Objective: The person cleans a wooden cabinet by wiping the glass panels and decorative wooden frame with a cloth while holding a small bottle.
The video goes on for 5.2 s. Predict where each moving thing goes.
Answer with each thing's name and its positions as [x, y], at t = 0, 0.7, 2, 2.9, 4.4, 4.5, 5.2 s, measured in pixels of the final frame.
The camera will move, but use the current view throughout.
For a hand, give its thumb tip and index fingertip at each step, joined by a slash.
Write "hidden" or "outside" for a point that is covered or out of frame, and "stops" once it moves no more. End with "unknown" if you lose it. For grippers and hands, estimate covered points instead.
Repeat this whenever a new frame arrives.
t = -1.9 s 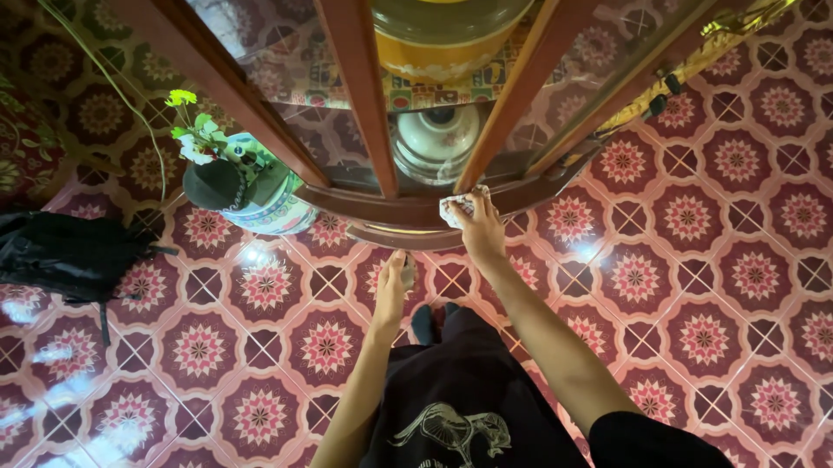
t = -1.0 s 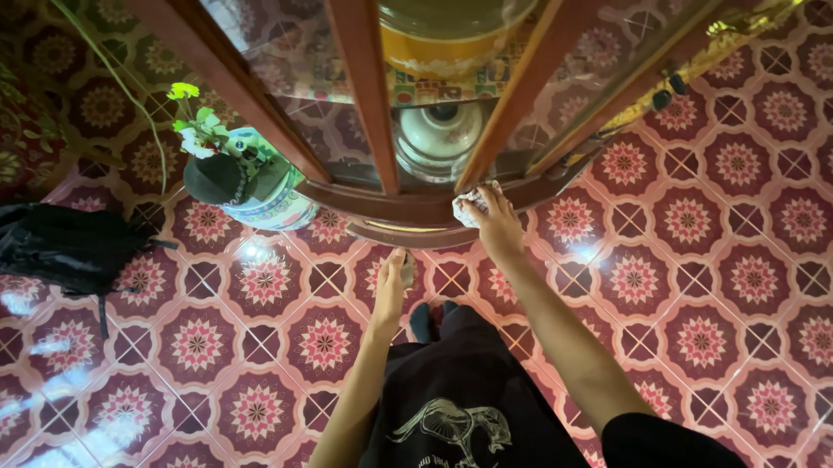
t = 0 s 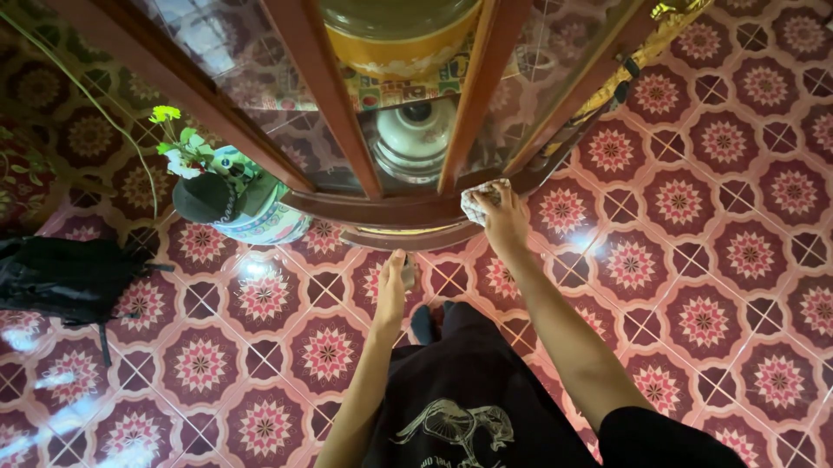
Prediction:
white checkered cloth: [480, 202] [494, 202] [490, 209] [495, 208] [537, 212] stops
small clear bottle: [407, 273] [441, 263] [487, 263] [498, 253] hidden hidden hidden
left hand: [397, 252]/[413, 257] [430, 244]/[439, 243] [473, 245]/[489, 254] [485, 235]/[502, 245] [543, 173]/[544, 189] [543, 172]/[545, 191] [522, 193]/[528, 209]
right hand: [490, 210]/[474, 194] [500, 202]/[491, 196] [503, 220]/[483, 203] [512, 220]/[490, 203] [547, 217]/[534, 195] stops

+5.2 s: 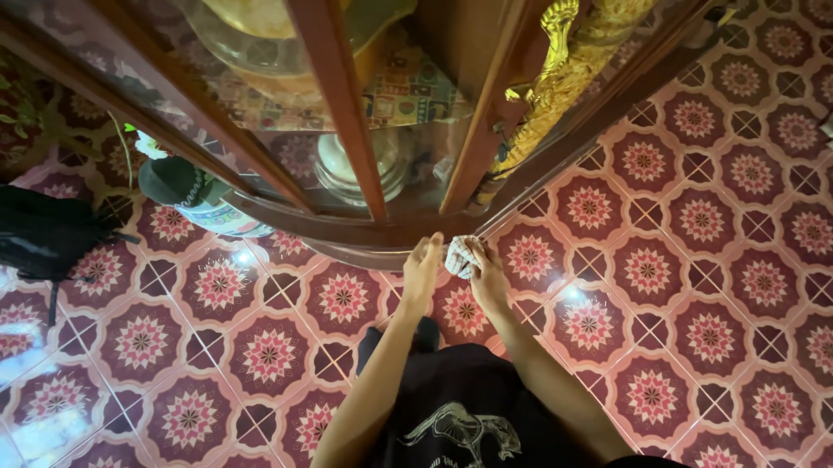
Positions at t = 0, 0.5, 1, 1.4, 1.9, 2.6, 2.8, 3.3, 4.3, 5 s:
white checkered cloth: [461, 256] [467, 256] [463, 223] [459, 181] [451, 196] [459, 185] [451, 198] [455, 183] [453, 186] [443, 213]
small clear bottle: hidden hidden [413, 266] [394, 278] [394, 272] [399, 275] [403, 278] [409, 278] [402, 275] [396, 277]
left hand: [436, 237]/[442, 253] [455, 215]/[453, 233] [403, 244]/[410, 261] [378, 258]/[395, 264] [377, 255]/[395, 259] [382, 256]/[399, 262] [388, 258]/[404, 261] [394, 259]/[410, 264] [387, 257]/[406, 267] [382, 258]/[401, 267]
right hand: [474, 265]/[469, 242] [476, 265]/[474, 241] [474, 238]/[468, 213] [463, 194]/[461, 172] [457, 209]/[448, 189] [459, 191]/[455, 183] [457, 205]/[446, 195] [464, 190]/[452, 173] [463, 202]/[448, 180] [453, 220]/[438, 206]

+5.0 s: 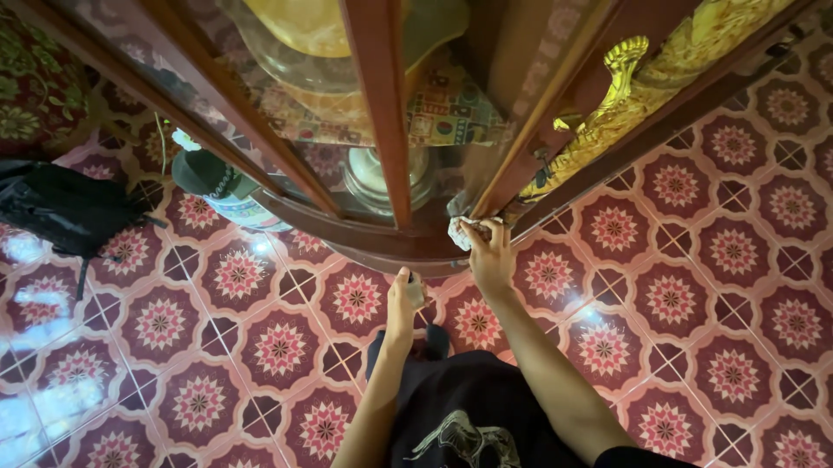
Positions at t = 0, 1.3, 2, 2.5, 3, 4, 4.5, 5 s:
white checkered cloth: [467, 230] [475, 228] [469, 236] [470, 237] [467, 237] [489, 205] [487, 209] [500, 185]
small clear bottle: [415, 291] [419, 292] [417, 300] [423, 300] [432, 293] [441, 273] [436, 266] [437, 252]
left hand: [402, 271]/[420, 281] [404, 272]/[423, 283] [405, 280]/[420, 289] [410, 281]/[424, 290] [421, 276]/[436, 285] [428, 248]/[449, 264] [422, 239]/[443, 258] [420, 225]/[443, 241]
right hand: [477, 238]/[463, 223] [487, 235]/[485, 221] [482, 240]/[479, 225] [480, 240]/[475, 226] [480, 238]/[474, 227] [504, 212]/[507, 194] [497, 221]/[496, 199] [515, 198]/[518, 171]

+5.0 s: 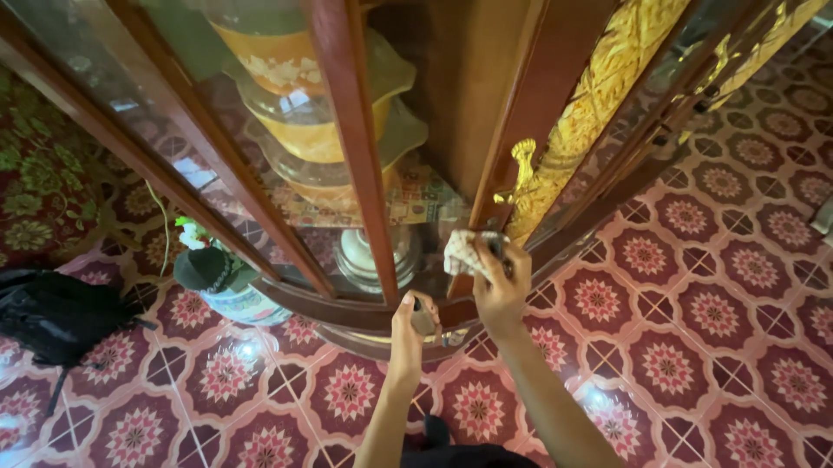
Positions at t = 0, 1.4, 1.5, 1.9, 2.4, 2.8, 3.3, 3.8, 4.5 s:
white checkered cloth: [467, 254] [465, 255] [464, 254] [458, 270] [468, 259] [470, 264] [466, 259] [463, 273] [460, 292]
small clear bottle: [422, 319] [432, 303] [431, 302] [429, 304] [426, 308] [426, 313] [428, 315] [430, 320] [420, 338]
left hand: [404, 294]/[426, 308] [416, 277]/[440, 295] [416, 276]/[440, 294] [415, 279]/[437, 294] [412, 284]/[433, 300] [411, 286]/[432, 305] [415, 290]/[435, 308] [417, 295]/[437, 312] [407, 314]/[428, 330]
right hand: [482, 264]/[480, 240] [476, 263]/[474, 246] [480, 264]/[474, 244] [470, 281]/[462, 263] [483, 270]/[474, 249] [481, 274]/[476, 253] [478, 266]/[469, 249] [482, 286]/[467, 261] [472, 302]/[467, 283]

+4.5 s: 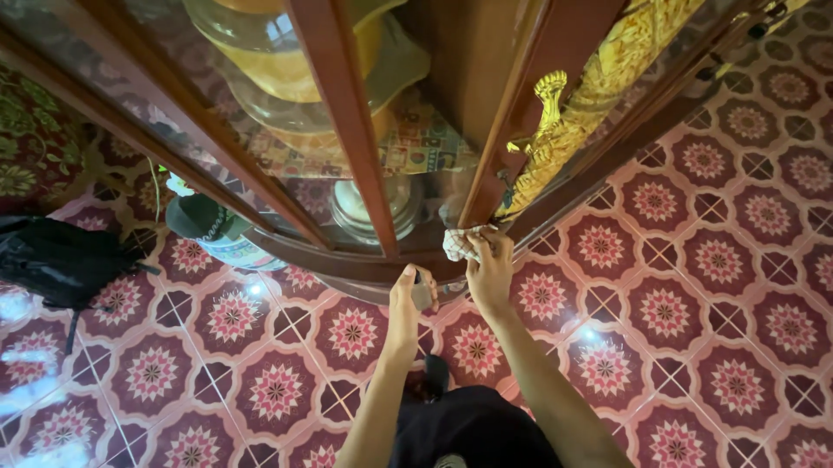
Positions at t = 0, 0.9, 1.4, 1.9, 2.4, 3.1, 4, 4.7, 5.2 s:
white checkered cloth: [463, 243] [455, 261] [440, 276] [444, 281] [444, 283] [531, 243] [516, 243] [536, 262] [594, 241]
small clear bottle: [420, 292] [414, 300] [404, 303] [406, 314] [422, 311] [500, 289] [511, 297] [514, 287] [533, 260]
left hand: [407, 268]/[429, 284] [400, 277]/[422, 292] [389, 278]/[410, 294] [396, 288]/[414, 306] [411, 286]/[428, 302] [487, 267]/[504, 281] [495, 280]/[510, 287] [498, 269]/[514, 283] [518, 241]/[526, 253]
right hand: [476, 254]/[471, 234] [469, 266]/[461, 253] [446, 283]/[438, 271] [457, 291]/[445, 273] [458, 291]/[440, 277] [545, 242]/[528, 234] [528, 239]/[514, 229] [546, 263]/[531, 249] [603, 238]/[592, 222]

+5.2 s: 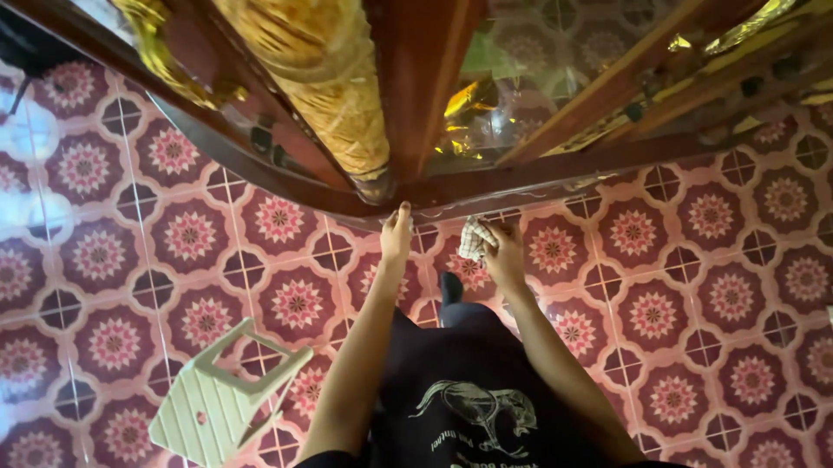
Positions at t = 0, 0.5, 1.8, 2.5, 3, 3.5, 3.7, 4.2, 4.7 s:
white checkered cloth: [476, 241] [488, 235] [523, 225] [455, 200] [493, 194] [431, 212] [469, 196] [469, 195] [482, 192]
small clear bottle: [410, 230] [424, 235] hidden [418, 257] [411, 257] [397, 256] [394, 254] [388, 260] [389, 258]
left hand: [404, 204]/[409, 220] [413, 211]/[420, 225] [470, 201]/[472, 210] [405, 238]/[419, 245] [397, 235]/[412, 249] [382, 233]/[396, 250] [381, 232]/[397, 246] [373, 239]/[391, 249] [372, 236]/[391, 246]
right hand: [488, 241]/[483, 220] [498, 236]/[493, 215] [535, 225]/[533, 204] [464, 211]/[451, 195] [508, 196]/[495, 178] [428, 211]/[428, 200] [472, 192]/[462, 188] [478, 198]/[468, 178] [495, 192]/[483, 173]

